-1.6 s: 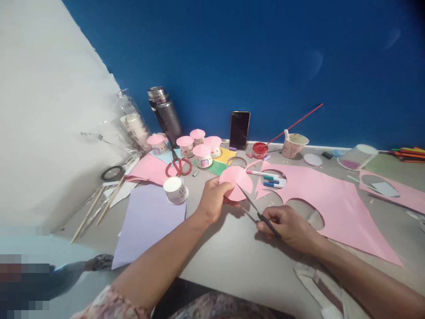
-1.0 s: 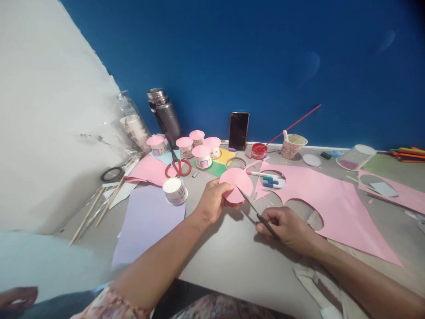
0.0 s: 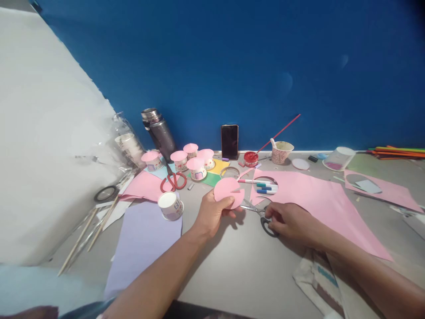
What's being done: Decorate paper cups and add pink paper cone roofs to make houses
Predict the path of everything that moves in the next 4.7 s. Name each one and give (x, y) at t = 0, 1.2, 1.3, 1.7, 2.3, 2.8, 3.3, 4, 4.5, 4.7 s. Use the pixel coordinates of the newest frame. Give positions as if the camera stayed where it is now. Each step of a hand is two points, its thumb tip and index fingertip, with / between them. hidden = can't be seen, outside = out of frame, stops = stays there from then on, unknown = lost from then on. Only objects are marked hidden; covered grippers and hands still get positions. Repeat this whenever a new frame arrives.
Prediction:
pink paper circle (cone roof): (228, 192) (252, 225) (253, 227) (249, 225) (250, 225) (252, 229) (253, 224) (256, 231) (250, 221) (243, 210)
black-handled scissors: (263, 214) (272, 219) stops
left hand: (237, 198)/(234, 192) (250, 213)/(245, 217) (251, 214)/(247, 217) (249, 211)/(247, 218) (249, 211)/(245, 218) (253, 218)/(249, 220) (254, 216)/(248, 220) (258, 226)/(251, 229) (252, 218)/(245, 223) (244, 210)/(239, 214)
right hand: (273, 221)/(269, 220) (261, 213)/(261, 221) (261, 213)/(259, 221) (257, 217)/(255, 218) (257, 216)/(261, 223) (258, 217)/(262, 225) (262, 218)/(260, 222) (254, 225)/(251, 209) (279, 195)/(277, 202) (297, 194)/(293, 187)

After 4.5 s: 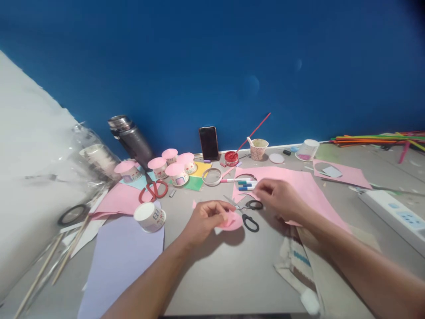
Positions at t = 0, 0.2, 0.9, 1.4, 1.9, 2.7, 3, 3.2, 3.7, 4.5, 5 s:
pink paper circle (cone roof): (230, 221) (222, 211) (222, 213) (216, 206) (216, 208) (214, 205) (218, 206) (220, 217) (217, 210) (223, 208) (223, 211)
large pink sheet with cutouts: (297, 188) (289, 195) (289, 177) (278, 204) (262, 204) stops
white glue stick: hidden hidden hidden (262, 170) (256, 165) (237, 175) (238, 189) (237, 194) (235, 193) (236, 196) (228, 201)
left hand: (231, 217)/(225, 223) (224, 211)/(219, 216) (224, 211)/(218, 216) (216, 205)/(209, 210) (219, 205)/(211, 211) (216, 201)/(213, 208) (216, 205)/(217, 208) (215, 206)/(219, 209) (215, 200)/(212, 207) (222, 203)/(219, 206) (220, 204)/(219, 206)
right hand: (257, 191)/(256, 198) (273, 188)/(271, 181) (291, 163)/(290, 164) (270, 172)/(271, 179) (257, 170)/(256, 171) (241, 179)/(239, 182) (242, 193)/(235, 191) (243, 194)/(234, 193) (239, 192)/(233, 201) (240, 197)/(235, 195) (246, 203)/(232, 204)

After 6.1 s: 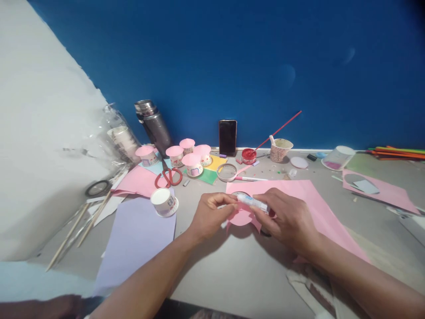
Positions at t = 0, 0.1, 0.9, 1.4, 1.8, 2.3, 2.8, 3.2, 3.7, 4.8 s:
pink paper circle (cone roof): (242, 215) (242, 215) (240, 220) (243, 227) (243, 216) (240, 219) (240, 214) (238, 210) (234, 205) (243, 211)
white glue stick: (252, 201) (252, 201) (262, 196) (256, 204) (261, 199) (260, 202) (266, 206) (256, 200) (246, 202) (249, 200)
left hand: (237, 206)/(238, 210) (238, 207)/(239, 209) (239, 209)/(235, 212) (241, 214)/(239, 217) (247, 211)/(245, 209) (238, 211)/(241, 215) (239, 204)/(247, 198) (245, 208)/(244, 201) (240, 201)/(241, 195) (244, 217)/(247, 195)
right hand: (252, 206)/(252, 202) (251, 206)/(251, 202) (247, 209)/(250, 207) (251, 215)/(255, 219) (252, 207)/(260, 214) (248, 209)/(251, 213) (254, 206)/(250, 205) (250, 207)/(247, 201) (245, 204)/(240, 206) (253, 200)/(257, 214)

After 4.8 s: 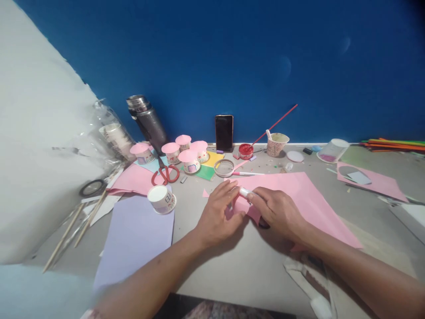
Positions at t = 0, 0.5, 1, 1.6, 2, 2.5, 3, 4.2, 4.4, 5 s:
pink paper circle (cone roof): (240, 206) (245, 208) (260, 217) (253, 215) (247, 218) (245, 218) (240, 215) (231, 197) (232, 199) (227, 197)
large pink sheet with cutouts: (298, 199) (298, 199) (288, 204) (291, 195) stops
white glue stick: (246, 194) (247, 193) (271, 170) (265, 195) (260, 200) (261, 196) (258, 201) (271, 174) (269, 167) (265, 156)
left hand: (241, 211)/(245, 190) (238, 210)/(246, 191) (237, 207)/(241, 191) (244, 212)/(244, 203) (239, 208)/(238, 212) (240, 206)/(237, 213) (240, 207)/(240, 208) (229, 192)/(225, 181) (231, 192)/(226, 180) (223, 190)/(224, 181)
right hand: (251, 194)/(255, 208) (250, 190)/(262, 210) (270, 170)/(268, 184) (264, 204)/(265, 206) (258, 208)/(257, 209) (252, 205)/(258, 208) (250, 207)/(258, 211) (266, 178)/(261, 175) unknown

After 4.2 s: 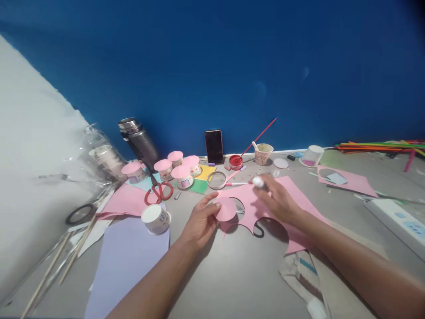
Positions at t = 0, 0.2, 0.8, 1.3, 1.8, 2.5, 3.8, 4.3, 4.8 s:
pink paper circle (cone roof): (225, 209) (227, 211) (221, 209) (222, 211) (222, 207) (207, 228) (215, 209) (208, 214) (200, 219)
black-handled scissors: (253, 222) (253, 222) (253, 222) (253, 222) (253, 222) (257, 222) (263, 223) (273, 224) (239, 216)
large pink sheet with cutouts: (280, 208) (280, 208) (280, 208) (280, 208) (280, 208) (280, 208) (263, 203) stops
white glue stick: (260, 183) (258, 177) (255, 165) stops
left hand: (223, 204)/(219, 193) (224, 204)/(220, 193) (217, 203)/(218, 194) (218, 206)/(218, 192) (226, 207)/(219, 190) (216, 211)/(217, 208) (223, 206)/(221, 200) (227, 209)/(228, 209) (241, 217)/(236, 218)

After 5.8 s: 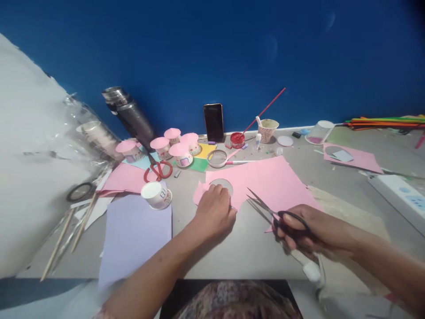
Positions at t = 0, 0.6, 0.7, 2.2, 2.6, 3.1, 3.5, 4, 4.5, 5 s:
pink paper circle (cone roof): (200, 193) (200, 193) (200, 193) (200, 193) (207, 195) (206, 197) (208, 197) (201, 197) (212, 192) (232, 189)
black-handled scissors: (275, 216) (266, 214) (262, 208) (241, 195) (257, 185) (290, 168) (311, 172) (302, 167) stops
large pink sheet with cutouts: (269, 183) (268, 182) (268, 177) (274, 181) (274, 181) (274, 181) (274, 181) (274, 182) (295, 176) (291, 173)
left hand: (228, 206)/(230, 207) (225, 199)/(230, 203) (228, 195)/(230, 201) outside (214, 180)/(216, 177) (208, 210)/(203, 180) (207, 204)/(211, 187) (208, 199)/(207, 190) (216, 185)/(218, 181) (243, 193)/(233, 170)
right hand: (275, 215)/(278, 239) (259, 210)/(271, 229) (257, 206)/(267, 226) (237, 193)/(243, 207) (258, 190)/(267, 196) (288, 172)/(300, 178) (311, 178)/(324, 186) (290, 183)/(298, 174) (315, 165)/(319, 159) (234, 189)/(242, 192)

